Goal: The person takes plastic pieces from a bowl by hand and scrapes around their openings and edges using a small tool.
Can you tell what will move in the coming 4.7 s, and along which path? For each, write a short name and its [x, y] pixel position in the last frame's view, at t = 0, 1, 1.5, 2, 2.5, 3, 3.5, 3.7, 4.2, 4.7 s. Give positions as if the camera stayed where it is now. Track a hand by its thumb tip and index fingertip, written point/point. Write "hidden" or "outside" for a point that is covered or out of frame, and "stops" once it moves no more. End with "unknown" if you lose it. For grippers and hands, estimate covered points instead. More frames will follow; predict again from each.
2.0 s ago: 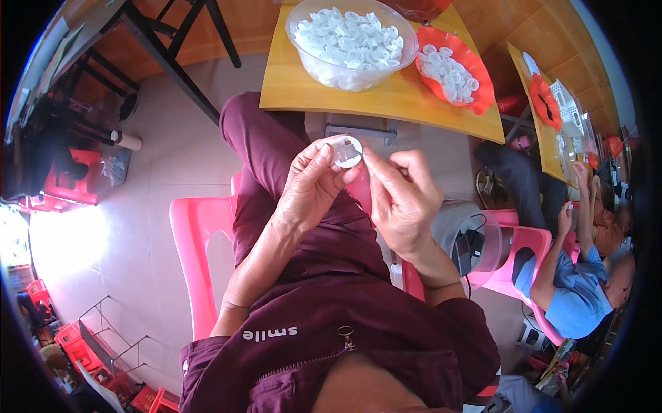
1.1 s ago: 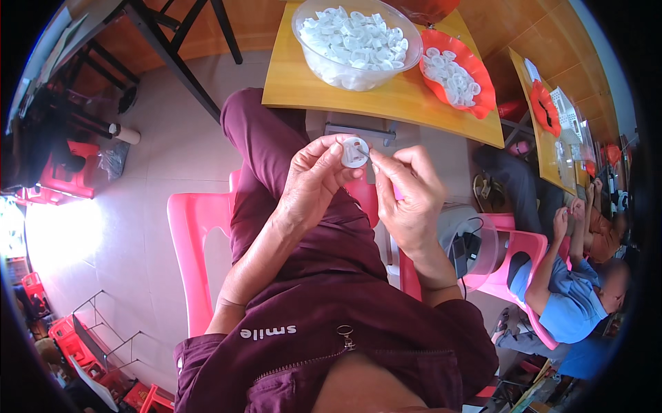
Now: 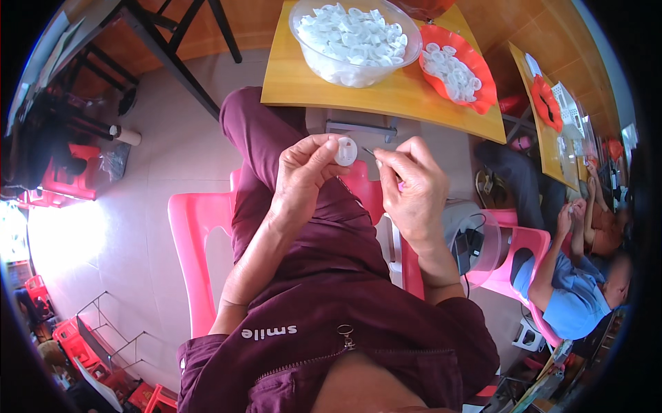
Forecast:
round white plastic piece: [345, 152] [346, 155] [337, 162] [332, 164] [338, 161] [333, 162] [329, 165] [315, 159] [338, 162] [336, 167]
small yellow-handled scraping tool: [376, 157] [388, 162] [361, 167] [342, 173] [343, 172] [335, 170] [331, 176] [348, 175] [371, 149] [386, 177]
left hand: [331, 142]/[345, 139] [322, 137]/[348, 144] [324, 137]/[352, 151] [328, 135]/[343, 166] [331, 140]/[335, 165] [326, 142]/[331, 164] [322, 140]/[332, 168] [301, 129]/[331, 166] [318, 145]/[346, 149] [312, 168]/[332, 149]
right hand: [385, 162]/[380, 153] [381, 156]/[377, 146] [364, 167]/[361, 158] [354, 178]/[349, 170] [357, 178]/[355, 175] [349, 185]/[346, 176] [344, 189]/[342, 183] [356, 176]/[358, 170] [374, 151]/[373, 144] [375, 160]/[374, 157]

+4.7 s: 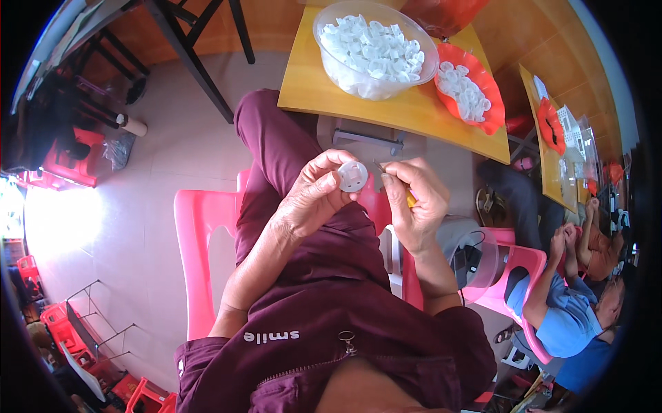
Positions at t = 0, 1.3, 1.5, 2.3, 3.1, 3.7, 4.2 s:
round white plastic piece: [352, 177] [348, 173] [341, 172] [329, 177] [388, 124] [432, 86] hidden
small yellow-handled scraping tool: [399, 190] [361, 177] [353, 178] [337, 181] [341, 166] [343, 156] [343, 156]
left hand: [329, 176]/[349, 159] [337, 155]/[353, 167] [336, 151]/[349, 169] [319, 153]/[323, 173] [326, 160]/[320, 173] [440, 65]/[432, 87] [390, 31]/[390, 29]
right hand: [389, 173]/[389, 170] [365, 182]/[368, 177] [363, 183]/[363, 176] [348, 185]/[346, 184] [344, 187]/[344, 185] [353, 157]/[354, 164] [353, 158]/[355, 164]

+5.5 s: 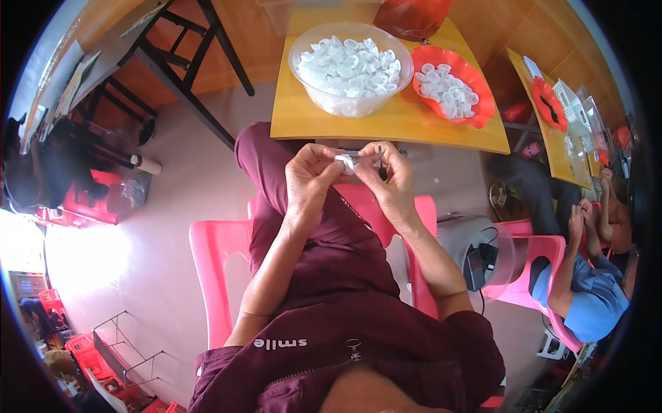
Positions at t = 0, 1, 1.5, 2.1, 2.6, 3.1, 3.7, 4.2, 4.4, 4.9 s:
round white plastic piece: [346, 163] [362, 179] [360, 174] [349, 184] [346, 173] [350, 172] [349, 171] [348, 172] [347, 169] [348, 175]
small yellow-handled scraping tool: [382, 168] [395, 177] [390, 188] [386, 190] [383, 192] [369, 179] [364, 181] [363, 181] [363, 180] [396, 196]
left hand: [341, 161]/[335, 155] [345, 173]/[357, 161] [344, 180]/[354, 161] [338, 178]/[357, 172] [341, 180]/[347, 153] [341, 181]/[347, 154] [340, 182]/[344, 153] [341, 183]/[344, 154] [347, 183]/[343, 151] [354, 192]/[330, 151]
right hand: [361, 163]/[363, 161] [369, 170]/[368, 163] [354, 192]/[361, 154] [359, 197]/[352, 162] [372, 181]/[361, 165] [371, 183]/[366, 171] [369, 184]/[364, 173] [369, 182]/[363, 171] [369, 181]/[362, 172] [376, 176]/[370, 168]

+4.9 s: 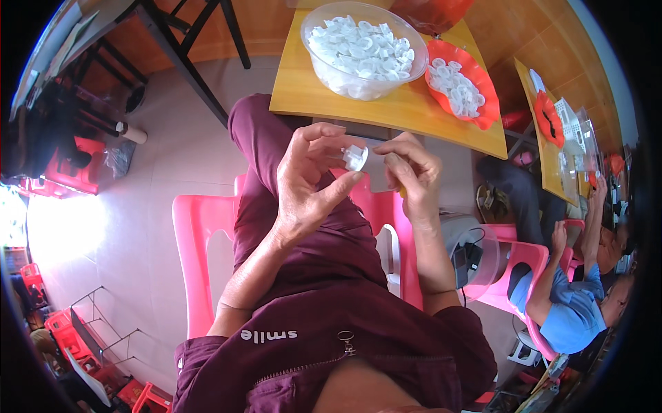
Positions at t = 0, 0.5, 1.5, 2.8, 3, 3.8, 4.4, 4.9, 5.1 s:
round white plastic piece: [356, 158] [370, 181] [353, 154] [353, 153] stops
small yellow-handled scraping tool: [400, 185] [402, 183] [380, 163] [366, 164] [366, 164] [387, 180] [384, 181] [360, 159] [355, 159]
left hand: [360, 176]/[339, 129] [369, 196]/[363, 146] [341, 158]/[353, 132] [350, 165]/[347, 135] stops
right hand: [382, 162]/[376, 153] [367, 196]/[367, 161] [382, 169]/[380, 166] [367, 168]/[366, 160] [365, 168]/[366, 158] [368, 165]/[370, 153] [368, 166]/[369, 153] [367, 171]/[368, 156] [364, 171]/[363, 156]

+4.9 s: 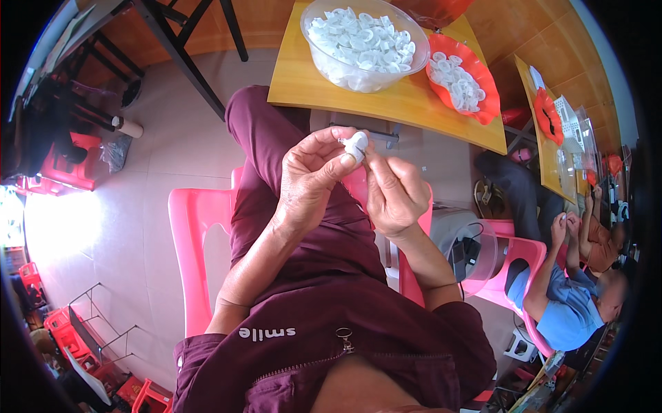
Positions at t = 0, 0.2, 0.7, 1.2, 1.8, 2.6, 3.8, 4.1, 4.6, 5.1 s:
small yellow-handled scraping tool: [363, 152] [357, 152] [363, 155] [357, 158] [366, 150] [360, 159] [380, 180] [381, 179] [380, 177] [385, 174]
left hand: [351, 158]/[349, 130] [347, 154]/[348, 129] [347, 157]/[348, 129] [350, 158]/[351, 134] [340, 151]/[346, 126] [349, 157]/[351, 135] [346, 158]/[344, 133] [347, 159]/[345, 135] [348, 159]/[346, 137] [338, 148]/[344, 129]

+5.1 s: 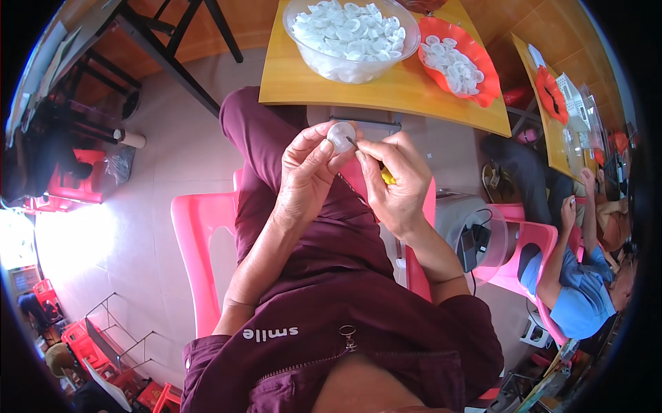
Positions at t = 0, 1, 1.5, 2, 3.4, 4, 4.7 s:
small yellow-handled scraping tool: [379, 167] [377, 169] [375, 158] [374, 163] [355, 145] stops

